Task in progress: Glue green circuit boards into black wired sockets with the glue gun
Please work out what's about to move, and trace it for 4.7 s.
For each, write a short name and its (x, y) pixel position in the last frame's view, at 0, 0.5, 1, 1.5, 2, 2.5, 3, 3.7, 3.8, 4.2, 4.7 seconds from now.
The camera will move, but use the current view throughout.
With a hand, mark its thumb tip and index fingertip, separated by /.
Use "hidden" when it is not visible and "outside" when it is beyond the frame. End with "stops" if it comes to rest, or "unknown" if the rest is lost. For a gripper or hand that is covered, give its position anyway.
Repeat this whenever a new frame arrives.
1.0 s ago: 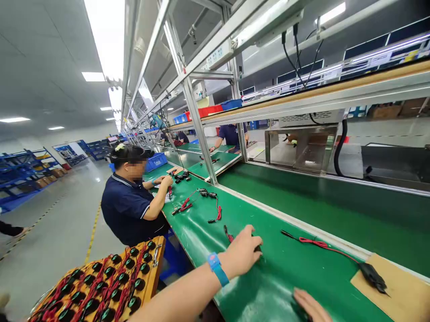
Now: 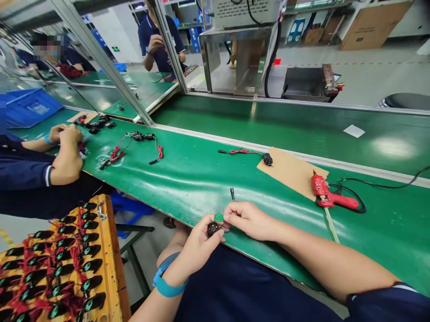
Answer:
black wired socket with green circuit board: (215, 227) (214, 234) (217, 249) (255, 215) (280, 192) (296, 190) (295, 194) (294, 194) (297, 192) (295, 192) (294, 195)
red hot glue gun: (325, 194) (325, 194) (325, 194) (323, 190) (339, 189) (345, 203) (333, 212) (331, 217) (331, 217) (330, 217) (328, 217)
left hand: (224, 230)/(224, 227) (224, 236)/(224, 234) (220, 230)/(223, 250) unknown
right hand: (223, 218)/(227, 226) (223, 226)/(229, 233) (220, 241)/(228, 233) (343, 205)/(331, 186) (343, 200)/(336, 188) (341, 212)/(335, 201) (335, 220)/(326, 207) (333, 222)/(323, 210) stops

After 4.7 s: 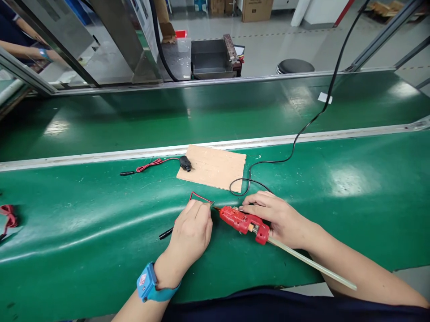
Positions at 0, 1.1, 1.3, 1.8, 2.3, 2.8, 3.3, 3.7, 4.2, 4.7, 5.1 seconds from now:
black wired socket with green circuit board: (212, 209) outside outside (179, 308) (184, 302) (168, 306) (159, 301) (165, 299) (156, 305) (163, 303) (161, 308)
red hot glue gun: (245, 224) (255, 192) stops
left hand: (207, 215)/(214, 216) (179, 296)/outside (155, 304)/(194, 291) (182, 307)/(186, 265) (190, 303)/(188, 264) (178, 289)/(173, 264) (164, 291)/(157, 271) (168, 293)/(159, 274) (159, 298)/(148, 276) (163, 298)/(164, 271) (170, 303)/(178, 280)
right hand: (250, 224)/(239, 212) (195, 305)/(196, 299) (194, 313)/(193, 312) (193, 303)/(197, 316) (191, 311)/(207, 310) (195, 312)/(186, 308) (184, 319)/(180, 304) (180, 298)/(184, 301) (169, 321)/(155, 308) (167, 307)/(157, 304) (167, 313)/(156, 315)

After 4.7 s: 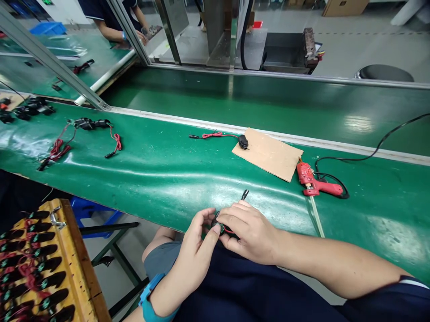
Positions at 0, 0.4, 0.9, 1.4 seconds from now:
black wired socket with green circuit board: (218, 228) (216, 230) (187, 247) (124, 288)
left hand: (218, 225)/(218, 210) (223, 231)/(226, 221) (192, 246)/(195, 241) (126, 290)/(130, 274)
right hand: (223, 231)/(217, 225) (222, 235)/(216, 231) (224, 256)/(214, 233) (132, 309)/(123, 301)

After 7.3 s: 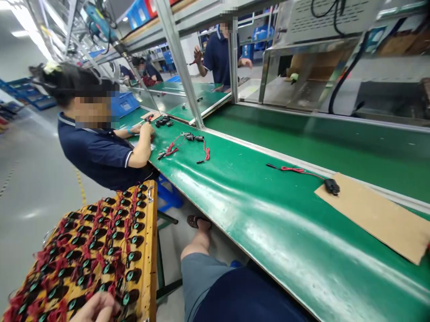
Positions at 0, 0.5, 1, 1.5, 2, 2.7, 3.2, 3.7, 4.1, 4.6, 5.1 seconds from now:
black wired socket with green circuit board: (200, 139) (200, 139) (205, 146) (288, 223) (294, 268) (292, 271) (292, 271) (294, 284) (291, 276) (300, 315) (282, 253)

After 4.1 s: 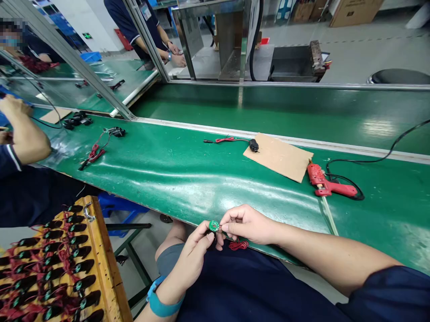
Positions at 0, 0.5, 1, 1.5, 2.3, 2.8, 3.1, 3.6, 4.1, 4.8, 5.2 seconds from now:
black wired socket with green circuit board: (214, 233) (213, 260) (200, 220) (246, 199) (262, 190) (266, 190) stops
red hot glue gun: (320, 182) (320, 182) (320, 182) (321, 179) (309, 201) (303, 206) stops
left hand: (214, 232)/(221, 234) (219, 243)/(219, 268) (200, 207)/(203, 221) (247, 192)/(252, 203) (262, 187)/(266, 197) (266, 190)/(267, 203) stops
right hand: (220, 229)/(222, 234) (217, 253)/(223, 248) (342, 193)/(333, 173) (333, 188)/(324, 175) (307, 210)/(301, 198) (305, 214)/(297, 208) (305, 214)/(297, 209) (303, 213)/(296, 208) (305, 212)/(298, 209) (305, 212)/(302, 212) (303, 215)/(297, 208)

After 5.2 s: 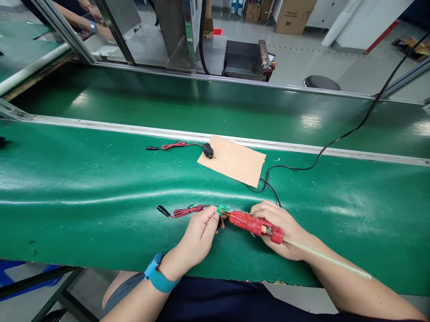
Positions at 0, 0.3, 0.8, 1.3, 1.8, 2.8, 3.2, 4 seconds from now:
black wired socket with green circuit board: (220, 215) (220, 215) (220, 215) (220, 216) (220, 216) (221, 214) (223, 215) (216, 234)
red hot glue gun: (255, 226) (257, 226) (257, 225) (258, 227) (258, 225) (257, 226) (256, 226) (273, 183)
left hand: (220, 213)/(224, 227) (220, 214)/(223, 227) (220, 214)/(223, 227) (218, 213)/(219, 227) (220, 214)/(223, 227) (218, 219)/(223, 226) (218, 220)/(224, 223) (215, 229)/(224, 239)
right hand: (259, 233)/(253, 226) (261, 234)/(257, 228) (262, 230)/(259, 229) (261, 234)/(254, 226) (262, 230)/(260, 230) (263, 232)/(259, 228) (262, 232)/(259, 228) (278, 193)/(275, 184)

